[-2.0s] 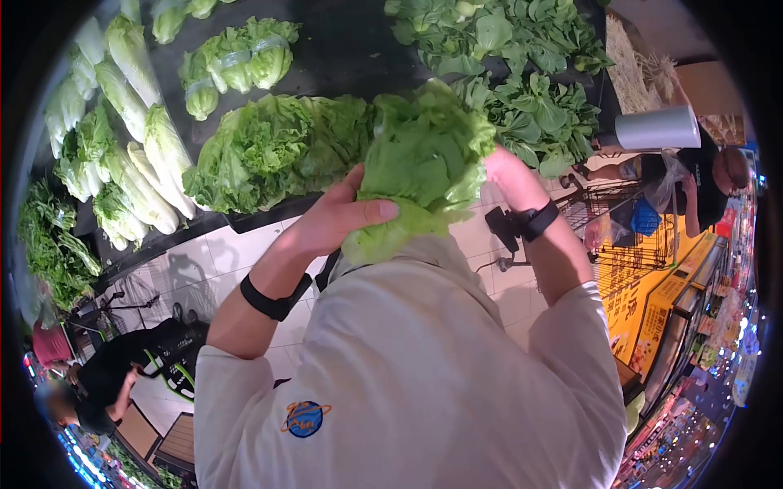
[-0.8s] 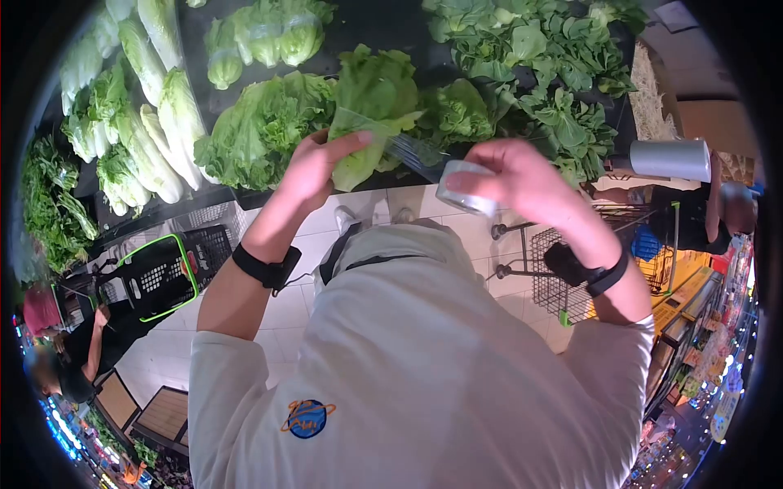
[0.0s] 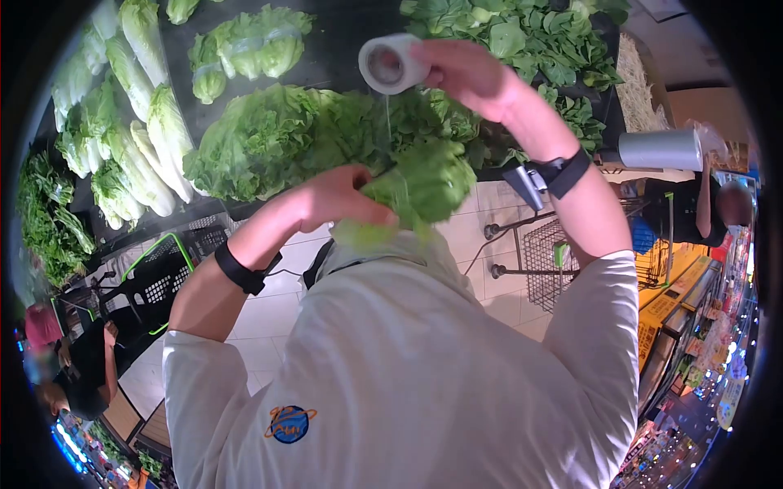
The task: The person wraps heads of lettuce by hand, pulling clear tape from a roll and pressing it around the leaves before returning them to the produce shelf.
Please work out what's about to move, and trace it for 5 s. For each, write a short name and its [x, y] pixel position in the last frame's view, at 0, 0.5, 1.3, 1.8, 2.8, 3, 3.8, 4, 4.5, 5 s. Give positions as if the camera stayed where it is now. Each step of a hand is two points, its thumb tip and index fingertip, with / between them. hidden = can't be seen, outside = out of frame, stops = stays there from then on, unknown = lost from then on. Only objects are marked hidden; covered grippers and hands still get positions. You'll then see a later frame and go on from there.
small green lettuce head: [410, 193] [328, 109] [364, 170] [423, 125] [310, 99] [359, 129] [420, 159] [402, 132] [388, 89] [459, 110]
roll of clear tape: [393, 64] [449, 183] [479, 149] [467, 151] [459, 158] [444, 139] [449, 165] [451, 171] [454, 186] [465, 190]
left hand: [387, 221]/[379, 198] [310, 131]/[324, 129] [370, 141]/[371, 127] [371, 137]/[398, 136] [271, 135]/[339, 117] [311, 178]/[372, 169] [394, 231]/[415, 173] [372, 217]/[394, 153] [383, 142]/[387, 94] [451, 138]/[438, 105]
right hand: [416, 47]/[400, 57] [440, 191]/[442, 183] [494, 144]/[468, 137] [451, 159]/[452, 141] [449, 169]/[454, 147] [433, 160]/[442, 131] [412, 142]/[405, 119] [396, 175]/[393, 159] [433, 166]/[427, 134] [448, 155]/[441, 140]

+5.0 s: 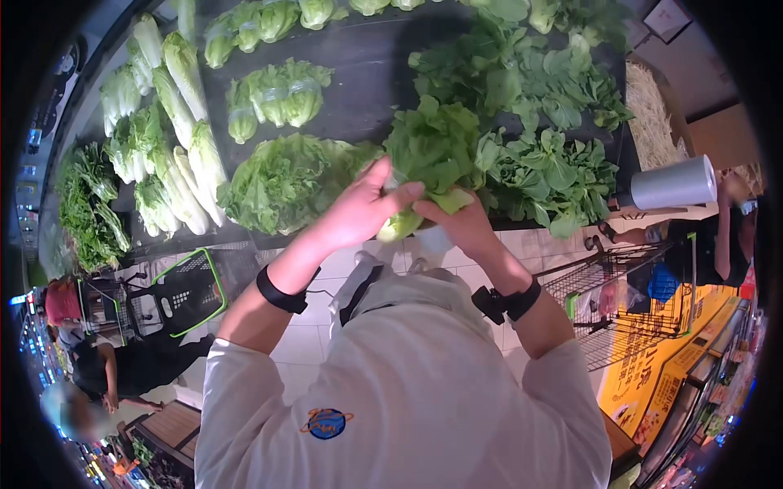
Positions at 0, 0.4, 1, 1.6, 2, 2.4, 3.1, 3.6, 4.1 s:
small green lettuce head: [428, 163] [393, 141] [354, 63] [332, 78] stops
large leafy green lettuce head: [289, 183] [289, 183] [289, 183] [289, 183] [289, 183] [299, 174] [338, 101] [413, 160] [407, 162]
roll of clear tape: [434, 237] [406, 172] [372, 101] [354, 95] [377, 114] [431, 196] [479, 231] [433, 245] [422, 248]
left hand: [414, 189]/[409, 159] [323, 112]/[342, 121] [304, 71]/[315, 79] [262, 121]/[265, 118] [246, 168]/[247, 160] [315, 152]/[287, 157] [310, 127]/[321, 82] [351, 172]/[389, 162] [430, 220]/[421, 195]
right hand: [417, 205]/[415, 191] [421, 151]/[420, 131] [351, 82]/[360, 85] [326, 81]/[342, 89] [370, 91]/[367, 102] [440, 180]/[432, 180] [501, 172]/[454, 197] [424, 192]/[402, 188] [409, 215]/[418, 221]

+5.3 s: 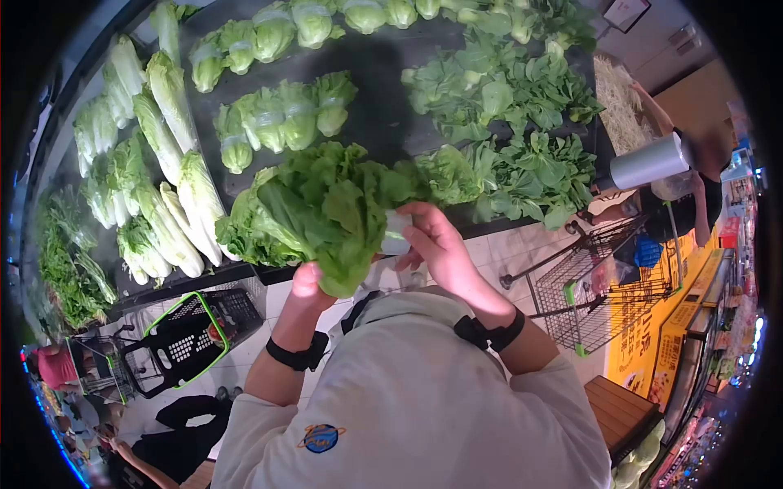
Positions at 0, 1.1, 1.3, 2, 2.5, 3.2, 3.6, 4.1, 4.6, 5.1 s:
large leafy green lettuce head: [333, 214] [336, 189] [341, 187] [338, 193] [310, 185] [341, 194] [345, 196] [342, 198] [356, 186] [354, 185]
roll of clear tape: [394, 232] [392, 234] [380, 237] [363, 233] [390, 232] [405, 226] [407, 242] [398, 230] [400, 216] [398, 205]
left hand: [318, 266]/[356, 226] [345, 222]/[348, 204] [361, 229]/[357, 206] [337, 218]/[340, 210] [281, 224]/[336, 195] [314, 231]/[360, 215] [316, 231]/[365, 215] [344, 220]/[356, 212] [373, 233]/[341, 201] [366, 243]/[337, 206]
right hand: [409, 231]/[402, 214] [388, 242]/[397, 213] [369, 257]/[385, 222] [366, 240]/[365, 222] [391, 232]/[403, 211] [385, 247]/[414, 225] [395, 242]/[404, 235] [408, 254]/[408, 247] [375, 247]/[384, 235] [373, 236]/[381, 223]

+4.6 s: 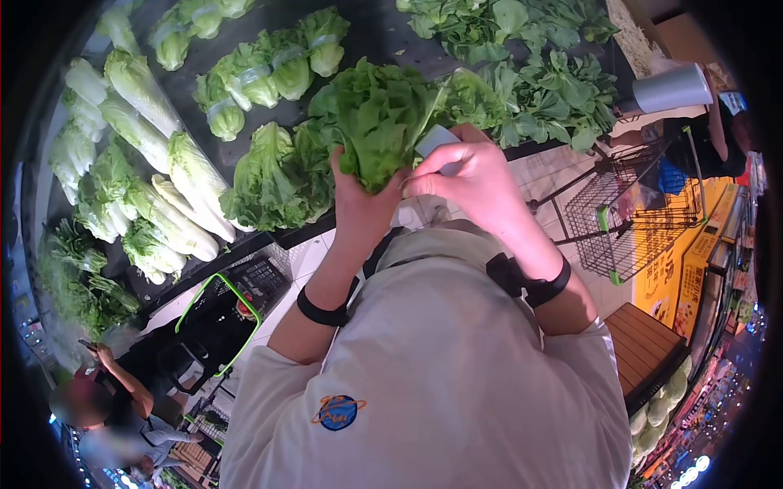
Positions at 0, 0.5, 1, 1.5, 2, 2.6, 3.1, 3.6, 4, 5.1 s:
large leafy green lettuce head: [373, 122] [370, 122] [368, 118] [392, 129] [409, 134] [379, 109] [400, 114] [399, 128] [400, 127] [403, 120]
roll of clear tape: [439, 149] [434, 136] [436, 132] [468, 157] [484, 159] [490, 179] [453, 191] [434, 208] [430, 211] [446, 199]
left hand: [405, 172]/[360, 142] [399, 186]/[355, 148] [388, 159]/[358, 142] [401, 178]/[383, 135] [344, 158]/[381, 141] [362, 143]/[362, 126] [409, 158]/[355, 121] [401, 182]/[367, 135] [404, 182]/[363, 138] [398, 159]/[352, 125]
right hand: [414, 190]/[422, 173] [408, 176]/[417, 160] [413, 182]/[416, 161] [462, 181]/[464, 132] [466, 174]/[489, 132] [498, 192]/[490, 150] [451, 207]/[473, 170] [419, 220]/[448, 177] [416, 233]/[450, 181] [449, 220]/[472, 182]

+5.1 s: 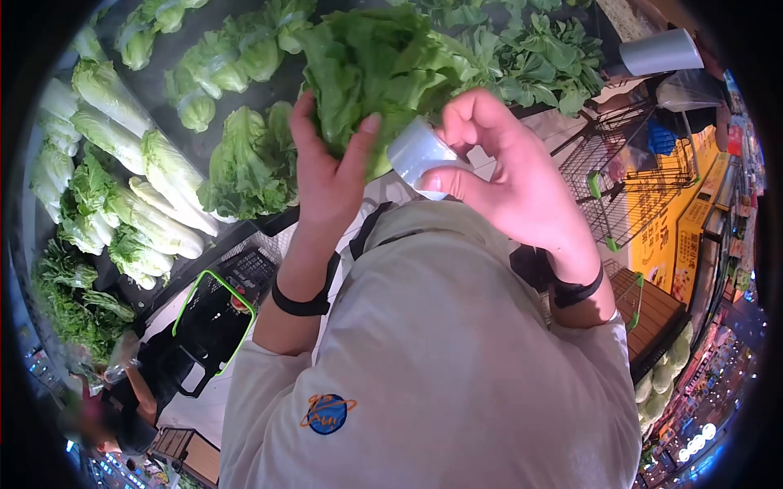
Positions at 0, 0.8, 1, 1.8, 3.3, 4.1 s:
large leafy green lettuce head: [373, 79] [377, 90] [374, 84] [377, 86] [366, 111] [326, 101]
roll of clear tape: [426, 156] [406, 174] [408, 170] [437, 159] [431, 193] [392, 168]
left hand: [370, 120]/[318, 92] [373, 141]/[332, 101] [378, 141]/[327, 102] [376, 134]/[307, 97] [350, 146]/[319, 118] [307, 130]/[342, 102]
right hand: [432, 180]/[454, 135] [404, 189]/[424, 148] [401, 186]/[425, 145] [429, 183]/[466, 146] [446, 180]/[431, 162] [418, 168]/[419, 161]

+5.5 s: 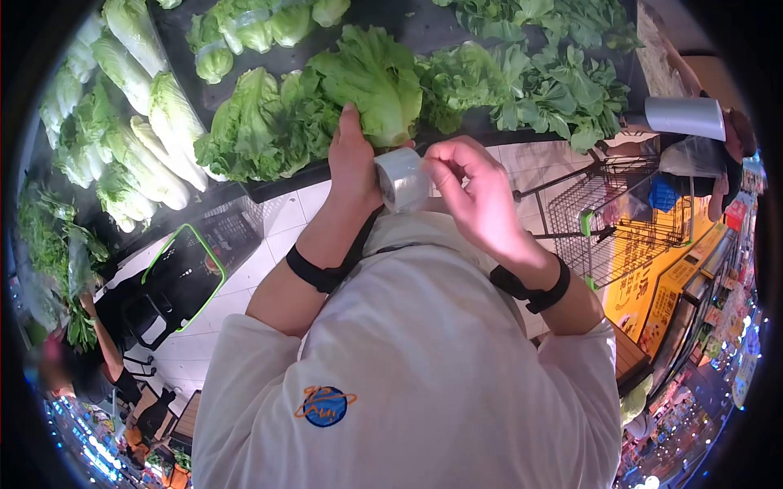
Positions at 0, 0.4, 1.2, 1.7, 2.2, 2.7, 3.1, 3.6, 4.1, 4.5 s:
large leafy green lettuce head: [371, 86] [356, 79] [332, 73] [320, 72] [325, 67] [322, 68] [329, 59] [355, 58] [357, 52] [359, 43]
roll of clear tape: [403, 180] [401, 170] [387, 164] [383, 157] [389, 142] [386, 139] [393, 136] [408, 154] [410, 151] [417, 150]
left hand: [352, 107]/[383, 108] [343, 99]/[360, 103] [335, 93]/[318, 86] [327, 90]/[305, 83] [343, 89]/[296, 86] [340, 90]/[297, 87] [339, 80]/[315, 79] [347, 81]/[351, 87] [339, 78]/[365, 76] [342, 71]/[358, 75]
right hand: [432, 168]/[432, 162] [431, 167]/[435, 161] [415, 171]/[411, 166] [408, 172]/[407, 170] [403, 155]/[414, 144] [402, 153]/[406, 157] [408, 152]/[423, 146] [440, 160]/[455, 141] [494, 163]/[500, 125] [430, 186]/[436, 142]

